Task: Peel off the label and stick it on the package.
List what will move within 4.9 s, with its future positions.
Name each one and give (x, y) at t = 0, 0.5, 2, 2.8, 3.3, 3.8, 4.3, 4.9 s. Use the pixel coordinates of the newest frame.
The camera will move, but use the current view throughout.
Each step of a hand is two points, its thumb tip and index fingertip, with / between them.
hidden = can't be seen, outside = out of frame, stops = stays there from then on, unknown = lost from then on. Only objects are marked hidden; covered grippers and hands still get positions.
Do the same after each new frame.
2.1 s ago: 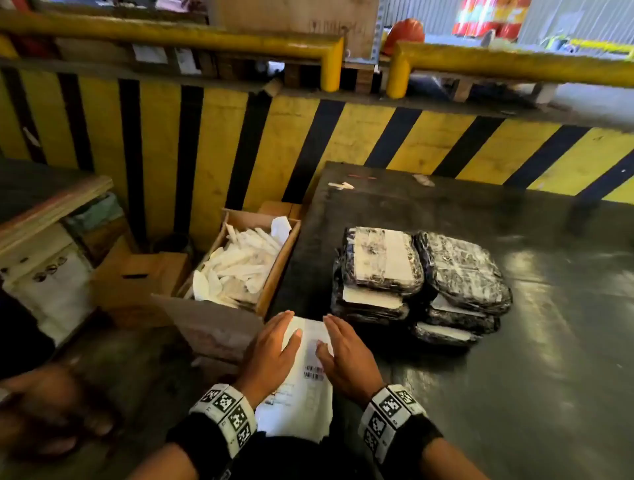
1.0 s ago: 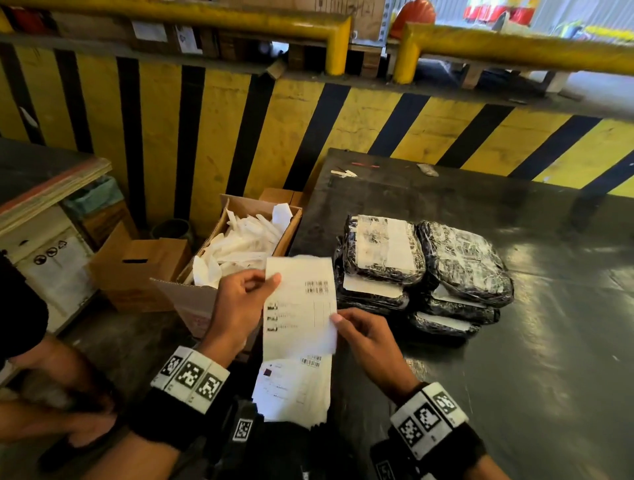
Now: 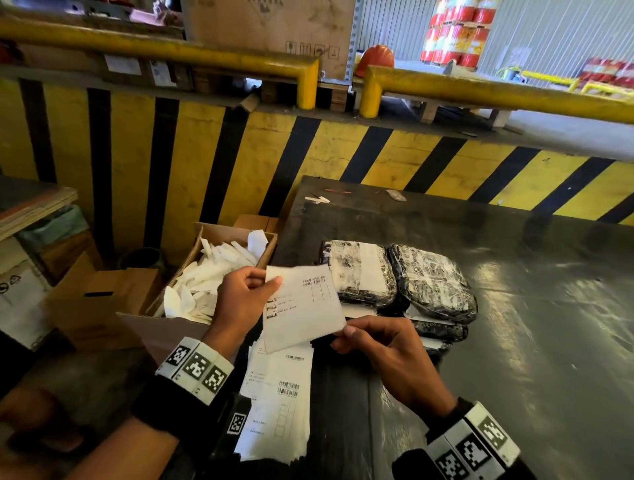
white shipping label: (301, 307) (351, 360) (281, 298) (423, 308) (478, 307) (463, 294) (434, 269) (431, 277)
curled label backing paper: hidden hidden (410, 342) hidden hidden hidden (373, 372) (373, 372)
left hand: (279, 276)/(272, 272) (347, 305)/(349, 306) (255, 278)/(258, 287) (447, 318)/(441, 321) (445, 300)/(444, 301) (440, 286)/(435, 286) (412, 263)/(418, 266) (409, 267)/(410, 273)
right hand: (347, 329)/(334, 333) (343, 309)/(329, 320) (433, 320)/(425, 329) (428, 278)/(416, 310) (497, 305)/(482, 301) (480, 289)/(471, 293) (449, 269)/(459, 249) (443, 276)/(459, 251)

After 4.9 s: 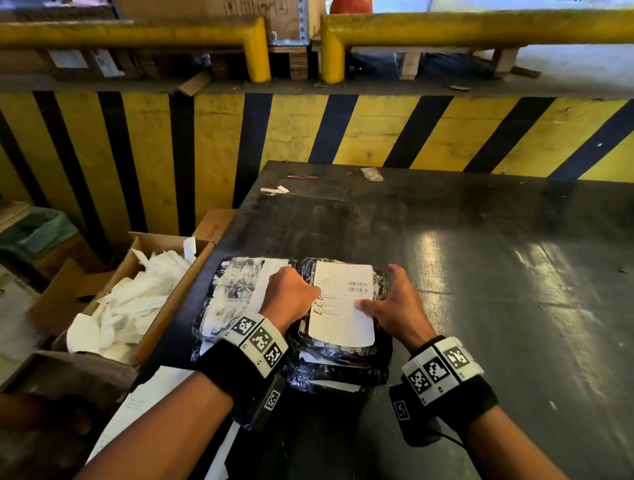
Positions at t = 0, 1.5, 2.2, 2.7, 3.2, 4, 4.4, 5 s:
left hand: (313, 293)/(307, 304) (338, 339)/(333, 299) (336, 341)/(333, 299) (339, 343)/(333, 302) (338, 352)/(334, 306) (344, 353)/(333, 305) (345, 376)/(349, 342) (352, 345)/(352, 312)
right hand: (357, 303)/(389, 264) (341, 324)/(337, 293) (324, 292)/(317, 277) (360, 307)/(341, 286) (375, 352)/(361, 310) (363, 399)/(360, 352) (362, 324)/(357, 304) (360, 322)/(357, 300)

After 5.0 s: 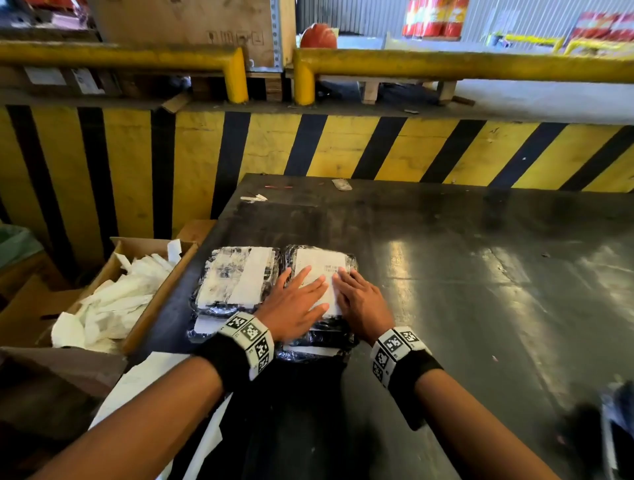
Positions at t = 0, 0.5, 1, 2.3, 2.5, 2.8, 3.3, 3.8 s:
white shipping label: (320, 281) (321, 281) (316, 282) (338, 292) (337, 293) (345, 325) outside outside
black plastic-wrapped package: (319, 287) (319, 287) (319, 287) (336, 295) (336, 297) (343, 330) outside outside
left hand: (329, 305)/(328, 284) (328, 280)/(331, 271) (294, 272)/(292, 277) (329, 296)/(305, 274) (326, 298)/(304, 276) (329, 334)/(304, 302) outside/(426, 453) outside
right hand: (335, 291)/(332, 276) (337, 291)/(330, 273) (339, 292)/(329, 271) (363, 301)/(374, 278) (363, 302)/(370, 279) (373, 337)/(386, 309) outside outside

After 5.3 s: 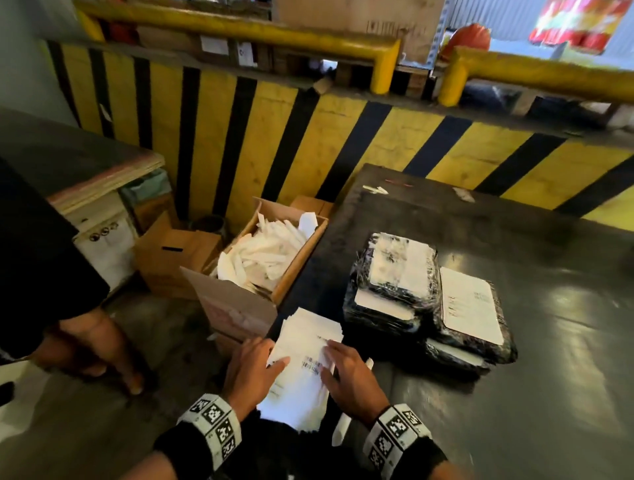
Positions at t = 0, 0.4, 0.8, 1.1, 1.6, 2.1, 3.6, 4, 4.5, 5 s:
white shipping label: (297, 371) (290, 368) (295, 313) (311, 275) (347, 332) (345, 306) (454, 342) (529, 348) (502, 324) (471, 300)
curled label backing paper: hidden hidden hidden hidden hidden (382, 314) (344, 416) stops
left hand: (292, 357)/(279, 361) (278, 350)/(266, 350) (285, 293)/(281, 295) (295, 250)/(292, 252) (357, 289)/(360, 295) (326, 274)/(329, 282) (457, 354)/(457, 355) (497, 339)/(490, 323) (482, 318)/(480, 322) (452, 286)/(447, 282)
right hand: (319, 365)/(322, 342) (322, 367)/(324, 344) (326, 321)/(318, 340) (343, 320)/(339, 325) (361, 299)/(356, 303) (383, 319)/(377, 323) (473, 318)/(448, 342) (548, 353)/(540, 341) (520, 325)/(517, 331) (486, 300)/(488, 302)

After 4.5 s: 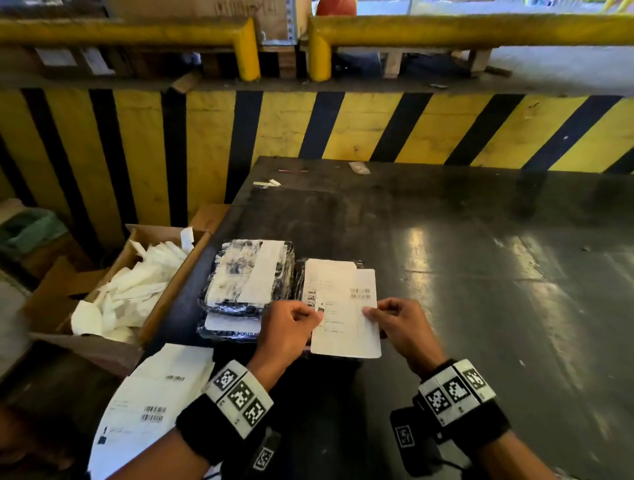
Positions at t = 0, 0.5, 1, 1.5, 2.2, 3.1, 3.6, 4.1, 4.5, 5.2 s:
white shipping label: (346, 313) (332, 289) (331, 292) (332, 296) (335, 311) (336, 318) stops
black plastic-wrapped package: (329, 269) (329, 269) (329, 269) (329, 269) (335, 316) (336, 322) (337, 328) stops
left hand: (322, 313)/(319, 318) (305, 281)/(305, 276) (304, 287)/(305, 282) (304, 290)/(311, 277) (341, 343)/(324, 306) (337, 355)/(326, 315) (337, 355)/(325, 314) (335, 358)/(320, 328) (336, 359)/(322, 324) (337, 363)/(324, 321)
right hand: (365, 308)/(366, 314) (348, 284)/(351, 286) (349, 287)/(351, 288) (344, 291)/(367, 281) (348, 335)/(356, 303) (343, 330)/(346, 310) (333, 304)/(333, 286) (312, 295)/(306, 281) (371, 326)/(358, 302) (355, 367)/(347, 335)

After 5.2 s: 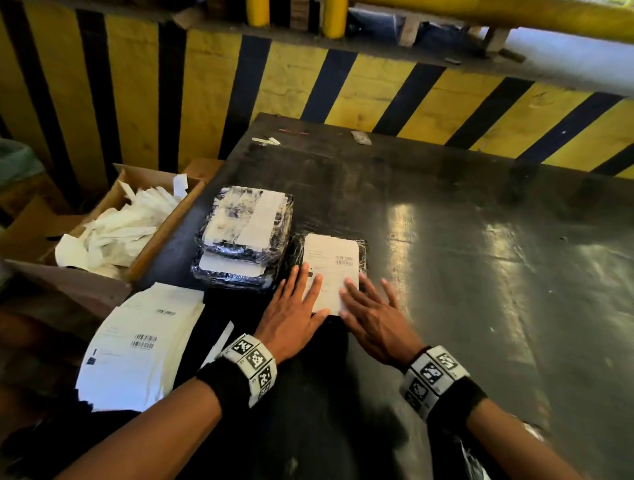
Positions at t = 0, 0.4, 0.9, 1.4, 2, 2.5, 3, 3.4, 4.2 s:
white shipping label: (330, 273) (331, 275) (333, 275) (329, 274) (329, 277) (331, 275) (332, 275) (331, 274) (399, 371)
black plastic-wrapped package: (330, 277) (330, 277) (330, 277) (330, 277) (330, 277) (330, 277) (331, 279) (331, 278) (394, 377)
left hand: (328, 309)/(318, 272) (324, 308)/(318, 270) (339, 322)/(349, 293) (311, 306)/(317, 285) (308, 302)/(304, 308) (318, 295)/(315, 263) (322, 285)/(316, 252) (313, 292)/(296, 264) (371, 396)/(351, 343)
right hand: (346, 311)/(338, 287) (356, 333)/(352, 318) (360, 292)/(352, 273) (345, 284)/(341, 263) (344, 287)/(339, 268) (344, 285)/(340, 265) (345, 287)/(342, 266) (346, 295)/(361, 268) (428, 404)/(442, 366)

